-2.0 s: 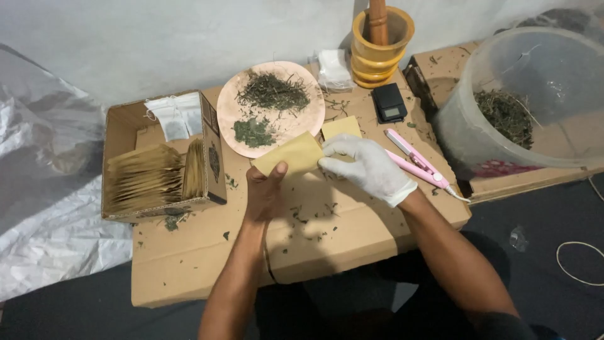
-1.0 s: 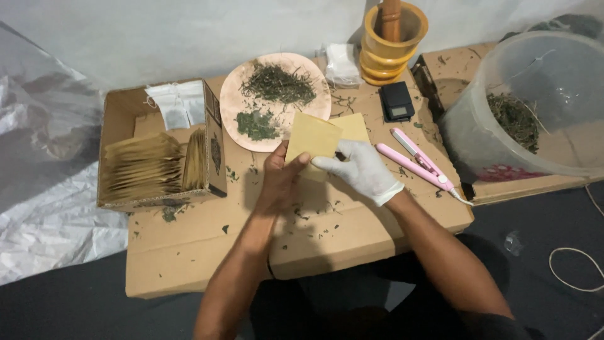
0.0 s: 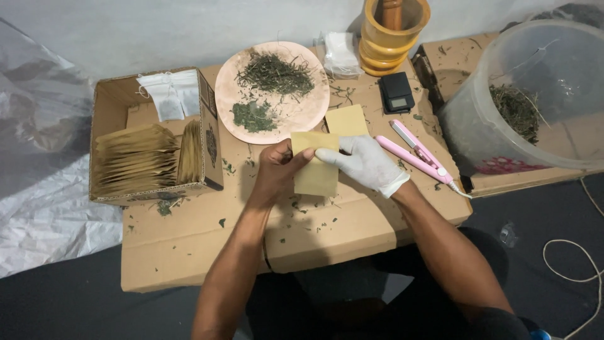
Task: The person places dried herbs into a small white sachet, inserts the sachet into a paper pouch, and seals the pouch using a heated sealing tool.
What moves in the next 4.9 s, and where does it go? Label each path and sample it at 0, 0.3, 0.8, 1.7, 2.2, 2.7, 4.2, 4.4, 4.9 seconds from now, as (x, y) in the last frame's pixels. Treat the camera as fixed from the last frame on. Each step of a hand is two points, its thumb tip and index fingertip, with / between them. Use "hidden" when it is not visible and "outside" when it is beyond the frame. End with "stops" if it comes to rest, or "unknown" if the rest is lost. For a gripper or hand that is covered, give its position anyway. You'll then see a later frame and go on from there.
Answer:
tan paper pouch: (315, 164) (314, 169) (317, 181) (331, 163) (310, 146) (318, 148) (329, 167) (330, 169) (322, 176)
pink heat sealing iron: (416, 154) (416, 154) (416, 154) (416, 154) (407, 149) (420, 146) (348, 150) (346, 153) (329, 164)
left hand: (311, 150)/(304, 158) (309, 151)/(303, 157) (304, 154)/(306, 153) (318, 164)/(322, 155) (298, 148)/(301, 141) (306, 150)/(306, 142) (320, 163)/(321, 155) (320, 165)/(320, 145) (319, 163)/(324, 154)
right hand: (316, 155)/(324, 163) (316, 160)/(326, 168) (321, 153)/(328, 164) (346, 149)/(345, 140) (405, 171)/(421, 147) (420, 168)/(425, 144) (353, 166)/(356, 146) (350, 170)/(353, 149) (340, 177)/(338, 159)

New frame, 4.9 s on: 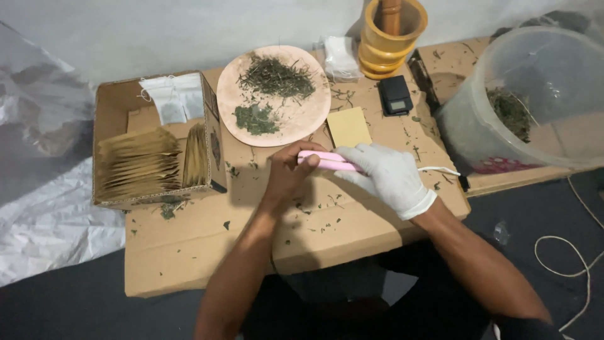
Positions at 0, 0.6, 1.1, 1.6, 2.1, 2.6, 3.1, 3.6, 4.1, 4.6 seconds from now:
tan paper pouch: (323, 174) (327, 175) (326, 172) (318, 167) (320, 166) (321, 168) (323, 168) (328, 163) (330, 151) (335, 153)
pink heat sealing iron: (330, 161) (329, 161) (332, 159) (338, 149) (341, 145) (342, 145) (342, 148) (335, 154) (338, 152) (340, 152)
left hand: (320, 161)/(324, 152) (330, 164)/(327, 152) (319, 158)/(322, 149) (318, 167)/(320, 155) (317, 160)/(320, 159) (317, 162)/(322, 160) (319, 164)/(323, 162) (324, 137)/(328, 139) (346, 153)/(336, 138) (335, 147)/(324, 129)
right hand: (341, 174)/(338, 156) (342, 171)/(336, 153) (347, 169)/(339, 152) (346, 163)/(343, 144) (347, 163)/(343, 139) (347, 163)/(344, 141) (348, 165)/(344, 142) (345, 171)/(342, 149) (345, 168)/(344, 147) (349, 166)/(347, 149)

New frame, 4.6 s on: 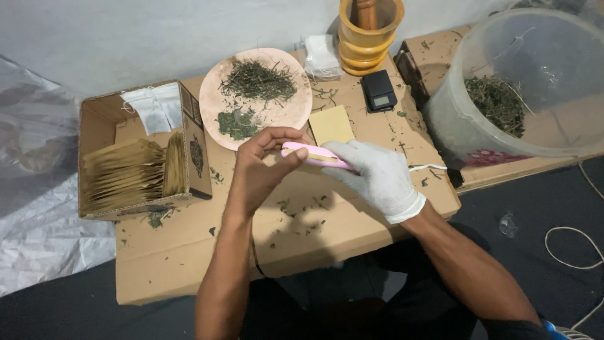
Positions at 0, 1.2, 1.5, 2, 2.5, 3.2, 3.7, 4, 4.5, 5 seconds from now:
tan paper pouch: (313, 158) (311, 157) (305, 160) (308, 167) (307, 169) (308, 171) (306, 173) (308, 173) (288, 150) (280, 144)
pink heat sealing iron: (318, 157) (316, 157) (322, 150) (324, 148) (321, 151) (321, 150) (317, 154) (325, 151) (397, 126) (388, 138)
left hand: (312, 152)/(301, 134) (289, 153)/(285, 140) (296, 168)/(300, 154) (307, 179)/(308, 178) (309, 179)/(310, 177) (309, 177)/(307, 182) (309, 172)/(304, 185) (310, 171)/(305, 185) (290, 144)/(291, 162) (277, 137)/(283, 156)
right hand: (329, 170)/(326, 153) (328, 170)/(327, 153) (330, 163)/(326, 143) (328, 163)/(332, 143) (326, 166)/(328, 146) (327, 166)/(328, 146) (325, 168)/(324, 147) (330, 168)/(332, 140) (397, 148)/(412, 124) (390, 158)/(404, 140)

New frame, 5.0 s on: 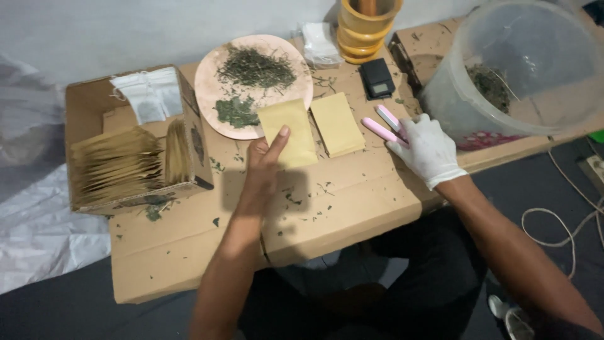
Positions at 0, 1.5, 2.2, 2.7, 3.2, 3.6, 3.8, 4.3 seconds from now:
tan paper pouch: (288, 134) (136, 113) hidden hidden hidden hidden hidden hidden
pink heat sealing iron: (389, 128) (393, 144) stops
left hand: (285, 127)/(290, 147) (126, 122)/(131, 116) (153, 139)/(145, 115) (154, 136)/(152, 125) (151, 147)/(155, 142) (157, 157)/(156, 122) (156, 151)/(151, 116) (150, 144)/(144, 120)
right hand: (390, 148)/(403, 131) (295, 200)/(285, 184) (291, 190)/(282, 177) stops

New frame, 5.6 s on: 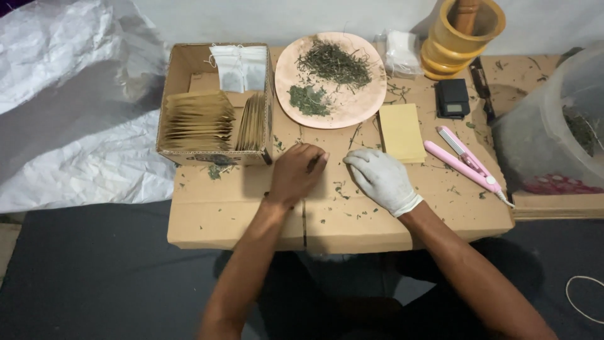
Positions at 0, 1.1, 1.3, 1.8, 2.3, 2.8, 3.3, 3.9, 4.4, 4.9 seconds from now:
small white herb sachet: (228, 69) (228, 69) (228, 69) (228, 69) (228, 69) (228, 69) (228, 69) (228, 74) (221, 72) (213, 54)
left hand: (325, 153)/(323, 158) (214, 71)/(215, 71) (209, 55)/(205, 61) (239, 79)/(225, 81) (232, 82)/(215, 74) (218, 78)/(210, 73) (225, 82)/(213, 76) (230, 91)/(212, 85) (217, 83)/(209, 75) (208, 65)/(197, 51)

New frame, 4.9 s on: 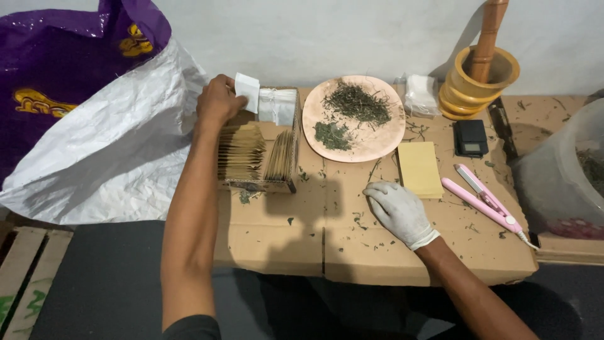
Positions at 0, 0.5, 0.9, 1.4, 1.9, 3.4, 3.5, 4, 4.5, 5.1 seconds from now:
small white herb sachet: (247, 93) (260, 68) (335, 132) (369, 168) (363, 197) (366, 180) (367, 180) (372, 184) (374, 183) (369, 181)
left hand: (242, 101)/(233, 90) (258, 79)/(249, 68) (323, 137)/(318, 126) (359, 172)/(355, 161) (365, 187)/(380, 181) (360, 160)/(357, 154) (358, 160)/(357, 152) (365, 169)/(362, 154) (366, 167)/(366, 161) (364, 171)/(364, 155)
right hand: (370, 197)/(366, 193) (370, 196)/(364, 190) (391, 168)/(388, 156) (377, 156)/(375, 144) (373, 176)/(370, 170) (376, 178)/(375, 171) (378, 176)/(376, 173) (379, 175)/(375, 172) (376, 178)/(376, 171) (379, 172)/(375, 171)

